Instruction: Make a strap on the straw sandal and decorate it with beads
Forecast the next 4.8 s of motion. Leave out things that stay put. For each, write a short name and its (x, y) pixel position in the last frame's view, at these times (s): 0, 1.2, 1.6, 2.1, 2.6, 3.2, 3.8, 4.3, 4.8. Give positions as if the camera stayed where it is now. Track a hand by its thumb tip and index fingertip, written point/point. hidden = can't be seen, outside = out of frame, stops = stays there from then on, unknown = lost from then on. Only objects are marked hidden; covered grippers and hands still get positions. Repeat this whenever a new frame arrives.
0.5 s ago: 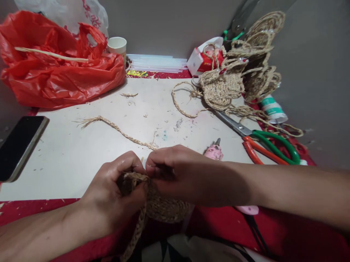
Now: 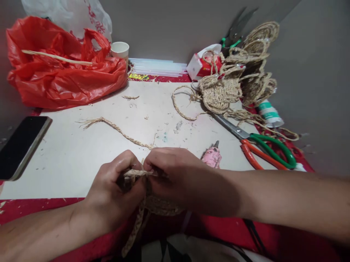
woven straw sandal: (156, 198) (145, 172) (145, 170) (146, 166) (137, 155) (136, 160) (137, 166) (147, 170) (148, 175)
pink hot glue gun: (211, 160) hidden hidden (237, 199) (218, 176) stops
long braided straw cord: (134, 233) (142, 240) (142, 228) (146, 220) (146, 226) (146, 221) (140, 225) stops
left hand: (138, 177)/(136, 180) (129, 160)/(125, 164) (133, 161)/(129, 160) (130, 161)/(127, 156) (121, 152)/(117, 146) (131, 157)/(130, 150) (131, 157)/(134, 152) (136, 161)/(136, 156) (140, 164)/(140, 159)

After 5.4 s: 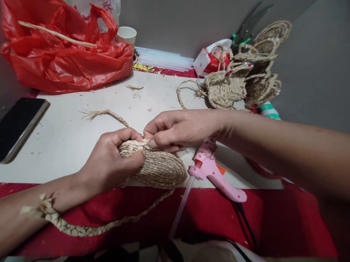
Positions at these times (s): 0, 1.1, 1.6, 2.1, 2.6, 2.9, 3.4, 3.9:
woven straw sandal: (153, 164) (147, 162) (141, 150) (134, 155) (139, 158) (136, 165) (137, 170) (140, 171)
long braided straw cord: (142, 214) (56, 207) (168, 230) (148, 208) (155, 217) (156, 221) (145, 219) (145, 221)
left hand: (143, 154)/(144, 149) (135, 145)/(132, 142) (132, 134)/(127, 138) (131, 137)/(128, 140) (133, 146)/(138, 147) (145, 150)/(142, 154) (144, 152)/(141, 156) (143, 156)/(144, 158)
right hand: (152, 146)/(165, 152) (54, 239)/(66, 230) (142, 175)/(148, 189) (140, 143)/(153, 137) (153, 162)/(157, 154) (152, 161)/(156, 153) (151, 160)/(158, 156) (149, 159)/(150, 162)

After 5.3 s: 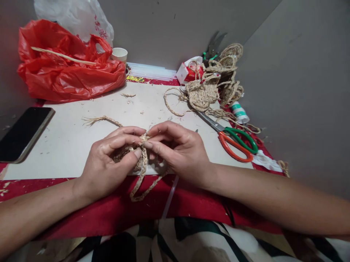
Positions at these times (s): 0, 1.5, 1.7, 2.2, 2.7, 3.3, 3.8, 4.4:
woven straw sandal: (140, 156) (139, 147) (139, 148) (139, 148) (139, 149) (143, 147) (161, 138) (131, 97)
long braided straw cord: (137, 196) (159, 199) (157, 198) (160, 199) (151, 195) (147, 193) (152, 195) (126, 192)
left hand: (139, 150)/(146, 149) (137, 148)/(138, 137) (135, 146)/(135, 134) (134, 144)/(140, 136) (135, 144)/(137, 130) (139, 138)/(141, 131) (123, 126)/(140, 113) (88, 89)/(106, 72)
right hand: (145, 145)/(148, 142) (144, 135)/(144, 139) (144, 134)/(144, 138) (154, 138)/(145, 144) (152, 141)/(143, 141) (150, 140)/(144, 142) (157, 119)/(153, 124) (147, 68)/(149, 66)

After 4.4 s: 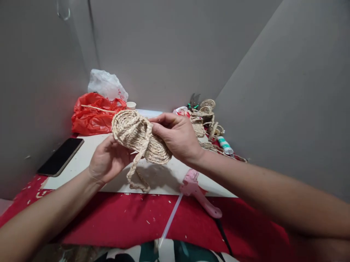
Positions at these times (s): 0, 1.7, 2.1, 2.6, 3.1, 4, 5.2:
woven straw sandal: (141, 136) (147, 162) (143, 164) (145, 169) (139, 166) (140, 168) (143, 168)
pink hot glue gun: (192, 188) (192, 188) (192, 188) (192, 188) (194, 184) (192, 178) (184, 184)
long braided straw cord: (136, 185) (132, 215) (126, 195) (126, 190) (104, 182) (106, 175) (112, 169)
right hand: (148, 126)/(149, 125) (161, 159)/(159, 165) (154, 157)/(158, 165) (165, 179)/(162, 180) (202, 196)/(197, 179) (178, 180)/(187, 185) (181, 180)/(192, 185)

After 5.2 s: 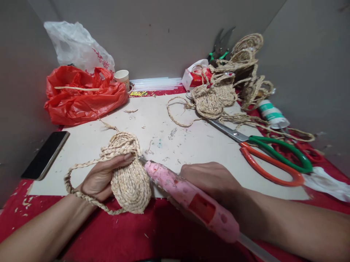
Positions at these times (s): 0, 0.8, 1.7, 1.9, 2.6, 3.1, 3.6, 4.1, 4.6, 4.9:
woven straw sandal: (128, 173) (126, 173) (128, 174) (129, 175) (128, 174) (128, 177) (127, 177) (116, 164) (122, 180) (125, 182)
pink hot glue gun: (191, 199) (196, 196) (192, 198) (194, 201) (197, 199) (192, 198) (191, 198) (177, 155) (168, 145) (168, 145)
long braided straw cord: (71, 189) (74, 187) (77, 186) (77, 186) (77, 187) (78, 188) (77, 187) (62, 190) (62, 208) (64, 208)
left hand: (132, 158)/(133, 156) (132, 160)/(131, 155) (135, 161)/(133, 156) (135, 160)/(135, 156) (132, 161)/(130, 154) (133, 162)/(131, 155) (132, 160)/(132, 155) (120, 149)/(119, 144) (128, 164)/(129, 159) (131, 166)/(131, 157)
right hand: (186, 195)/(206, 205) (186, 192)/(207, 203) (185, 193)/(205, 205) (187, 191)/(208, 205) (189, 194)/(210, 205) (185, 194)/(206, 205) (186, 192)/(208, 202) (181, 161)/(190, 163) (158, 167)/(158, 171) (145, 174)/(140, 176)

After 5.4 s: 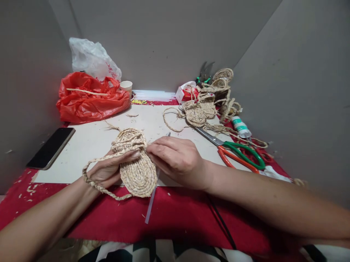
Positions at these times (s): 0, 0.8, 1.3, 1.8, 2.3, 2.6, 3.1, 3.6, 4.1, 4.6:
woven straw sandal: (136, 163) (137, 162) (146, 160) (145, 170) (144, 177) (144, 176) (144, 176) (145, 172) (143, 177) (140, 171)
long braided straw cord: (87, 180) (88, 179) (105, 182) (123, 186) (118, 196) (117, 196) (118, 196) (120, 194) (119, 199) (117, 202)
left hand: (142, 154)/(143, 149) (144, 156)/(145, 150) (125, 148)/(131, 136) (145, 159)/(152, 131) (143, 162)/(151, 141) (143, 162)/(152, 140) (143, 163)/(152, 141) (143, 161)/(150, 142) (142, 160)/(149, 143) (140, 151)/(146, 139)
right hand: (150, 155)/(148, 156) (152, 150)/(151, 151) (158, 155)/(157, 152) (152, 161)/(151, 159) (153, 165)/(149, 161) (156, 153)/(157, 153) (150, 163)/(152, 169) (150, 157)/(151, 158) (152, 168)/(152, 173) (150, 169)/(148, 173)

